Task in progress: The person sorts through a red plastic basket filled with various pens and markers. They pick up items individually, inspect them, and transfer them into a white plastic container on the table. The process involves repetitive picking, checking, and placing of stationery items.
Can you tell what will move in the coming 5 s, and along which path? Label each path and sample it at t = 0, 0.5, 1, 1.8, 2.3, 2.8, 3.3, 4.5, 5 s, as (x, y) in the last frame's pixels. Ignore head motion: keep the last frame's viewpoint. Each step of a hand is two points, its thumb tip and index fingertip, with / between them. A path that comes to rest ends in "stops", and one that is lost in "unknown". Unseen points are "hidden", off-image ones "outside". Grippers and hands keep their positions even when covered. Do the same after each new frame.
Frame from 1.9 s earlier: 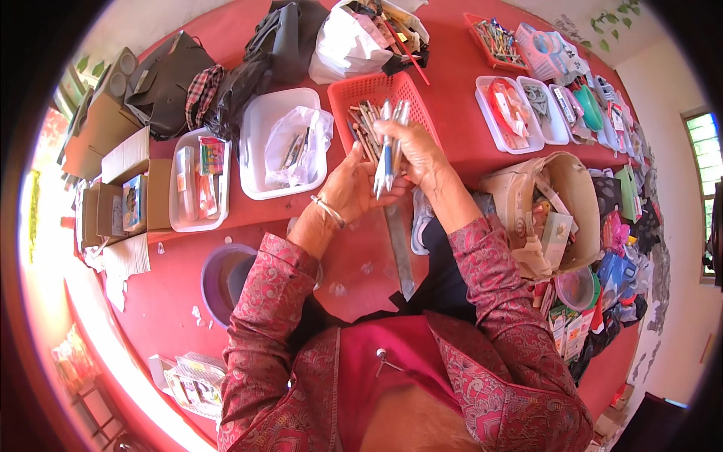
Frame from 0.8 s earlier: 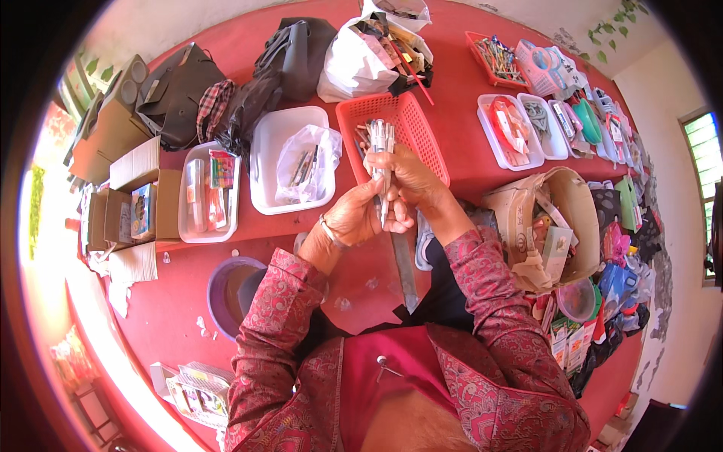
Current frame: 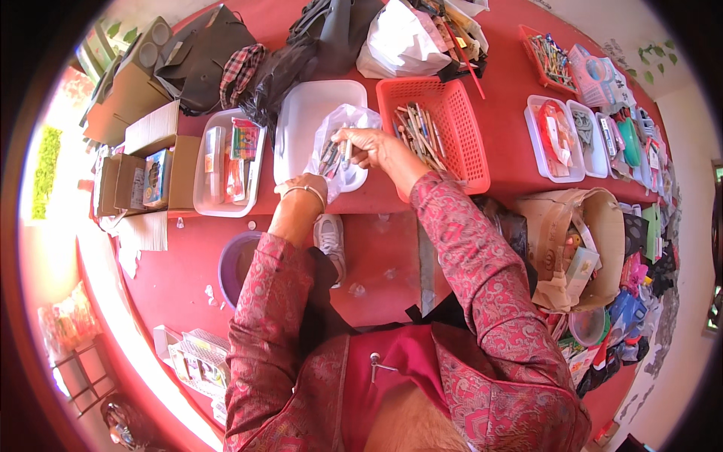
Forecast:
bunch of white and pastel pens: hidden hidden hidden (434, 118) (455, 132) (426, 145) (435, 146) (432, 123) (427, 124)
left hand: (308, 203)/(309, 198) (317, 196)/(319, 191) (337, 161)/(336, 150) (411, 250)/(408, 246) (412, 257)/(411, 250) (420, 263)/(420, 251) (419, 260)/(416, 253) (406, 262)/(404, 252) (412, 259)/(409, 254)
right hand: (333, 138)/(344, 146) (336, 134)/(340, 142) (451, 140)/(455, 142) (437, 138)/(439, 138) (447, 138)/(449, 148) (425, 153)/(424, 155) (435, 155)/(445, 148) (432, 136)/(437, 135) (427, 141)/(435, 139)

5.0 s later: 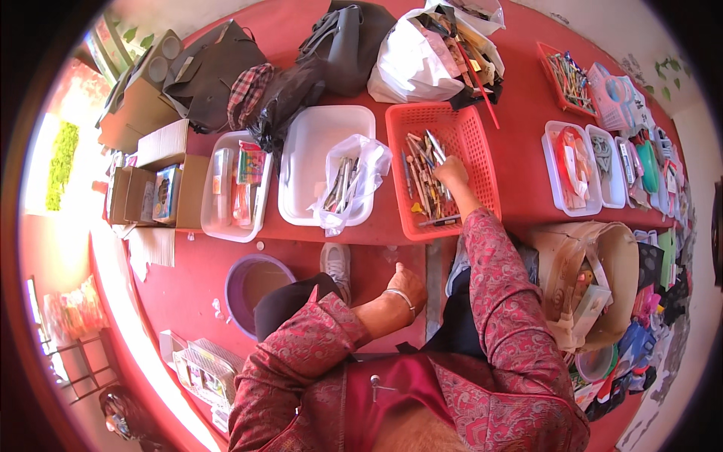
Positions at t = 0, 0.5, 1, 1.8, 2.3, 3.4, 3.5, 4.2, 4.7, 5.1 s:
bunch of white and pastel pens: (438, 151) (468, 157) (453, 152) (441, 159) (478, 144) (475, 153) (471, 151) (453, 172) (465, 179) (423, 205)
left hand: (413, 298)/(411, 291) (414, 297)/(412, 290) (411, 295)/(410, 289) (413, 291)/(411, 288) (433, 234)/(431, 228) (416, 154)/(432, 149) (416, 154)/(430, 149) (416, 167)/(436, 151) (412, 171)/(429, 175) (432, 192)/(429, 200)
right hand: (438, 169)/(446, 167) (460, 164)/(460, 169) (443, 167)/(458, 165) (442, 176)/(445, 173) (478, 159)/(470, 159) (469, 163)/(476, 139) (466, 163)/(474, 139) (428, 185)/(441, 165) (449, 170)/(448, 167) (408, 216)/(406, 211)

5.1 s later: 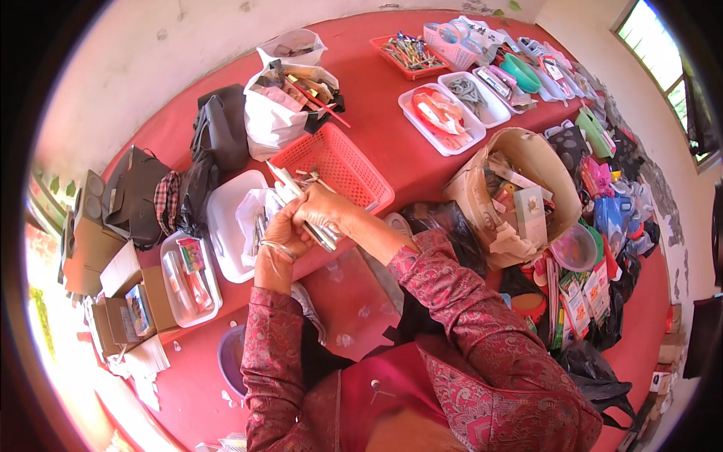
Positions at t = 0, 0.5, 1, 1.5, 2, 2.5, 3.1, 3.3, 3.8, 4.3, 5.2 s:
bunch of white and pastel pens: (303, 208) (300, 202) (297, 204) (296, 201) (286, 203) (289, 205) (311, 219) (305, 210) (303, 209) (295, 206) (279, 207)
left hand: (302, 195)/(304, 202) (298, 188)/(306, 181) (293, 185)/(302, 180) (294, 186)/(298, 178) (286, 184)/(290, 174) (286, 186)/(294, 180) (318, 201)/(324, 194) (309, 191)/(314, 185) (283, 182)/(308, 179) (282, 180)/(299, 178) (271, 188)/(276, 186)
right hand: (296, 221)/(295, 219) (305, 216)/(289, 187) (301, 192)/(295, 186) (310, 176)/(309, 170) (301, 195)/(309, 196) (350, 120)/(344, 129) (308, 164)/(318, 179) (330, 141)/(324, 158) (304, 188)/(287, 183) (310, 195)/(298, 188) (302, 214)/(319, 224)

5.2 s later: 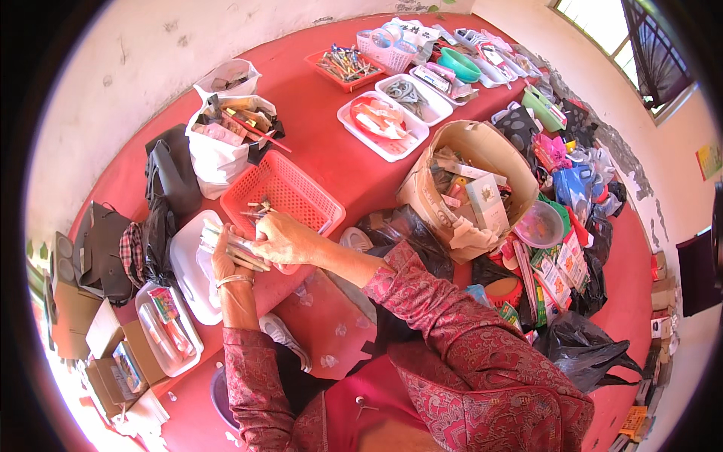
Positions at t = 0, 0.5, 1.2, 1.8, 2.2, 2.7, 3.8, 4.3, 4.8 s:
bunch of white and pastel pens: (234, 245) (241, 248) (269, 253) (278, 258) (255, 248) (258, 251) (255, 249) (281, 260) (233, 243)
left hand: (224, 228)/(229, 224) (240, 233)/(244, 224) (268, 239)/(279, 228) (273, 241)/(286, 232) (252, 230)/(256, 220) (248, 234)/(260, 220) (252, 229)/(266, 217) (282, 242)/(288, 237) (220, 222)/(223, 221)
right hand: (255, 250)/(273, 256) (270, 181)/(270, 184) (261, 207)/(268, 207) (244, 220)/(248, 220) (255, 204)/(255, 217) (253, 265)/(250, 256) (263, 257)/(264, 244) (246, 216)/(243, 219) (284, 194)/(267, 217)

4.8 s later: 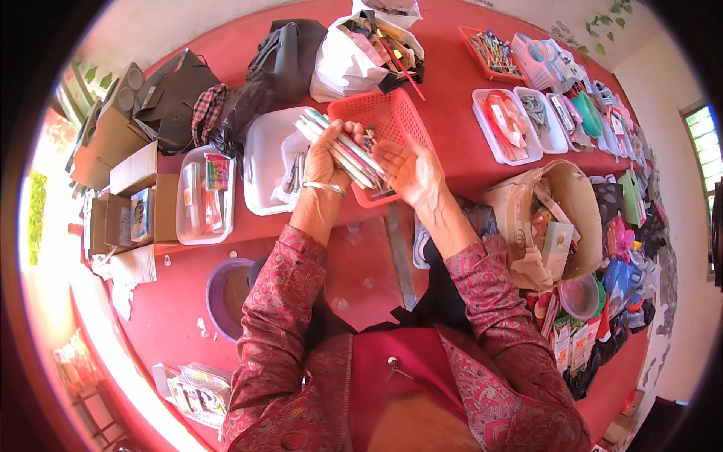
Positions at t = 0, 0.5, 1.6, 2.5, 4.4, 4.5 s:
bunch of white and pastel pens: (340, 149) (330, 147) (380, 192) (419, 195) (282, 181) (291, 171)
thin white plastic bag: (294, 169) (294, 169) (294, 169) (294, 169) (279, 175) (288, 164)
left hand: (340, 122)/(342, 123) (320, 121)/(325, 122) (389, 165)/(411, 177) (427, 212)/(422, 222) (271, 214)/(258, 199) (272, 202)/(262, 192)
right hand: (411, 133)/(383, 144) (420, 122)/(388, 117) (390, 156)/(372, 164) (426, 206)/(407, 198) (280, 164)/(284, 168) (288, 158)/(291, 162)

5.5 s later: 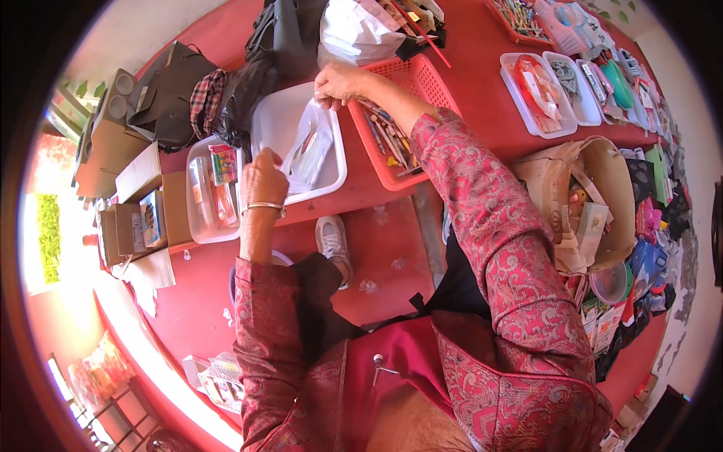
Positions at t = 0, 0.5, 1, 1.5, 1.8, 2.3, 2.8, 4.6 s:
thin white plastic bag: (307, 147) (297, 161) stops
white pen with round topper: hidden hidden hidden (429, 116) (389, 102) (385, 99) (394, 99) (379, 131)
left hand: (272, 169)/(276, 165) (259, 170)/(259, 161) (379, 237)/(378, 230) (392, 247)/(392, 236) (397, 250)/(397, 238) (396, 243)/(393, 238) (406, 241)/(401, 236) (387, 139)/(380, 151)
right hand: (317, 93)/(322, 99) (390, 128)/(397, 130) (402, 132)/(405, 129) (429, 114)/(428, 115) (403, 105)/(398, 102) (388, 107)/(391, 105) (392, 95)/(393, 107) (394, 100)/(396, 113)

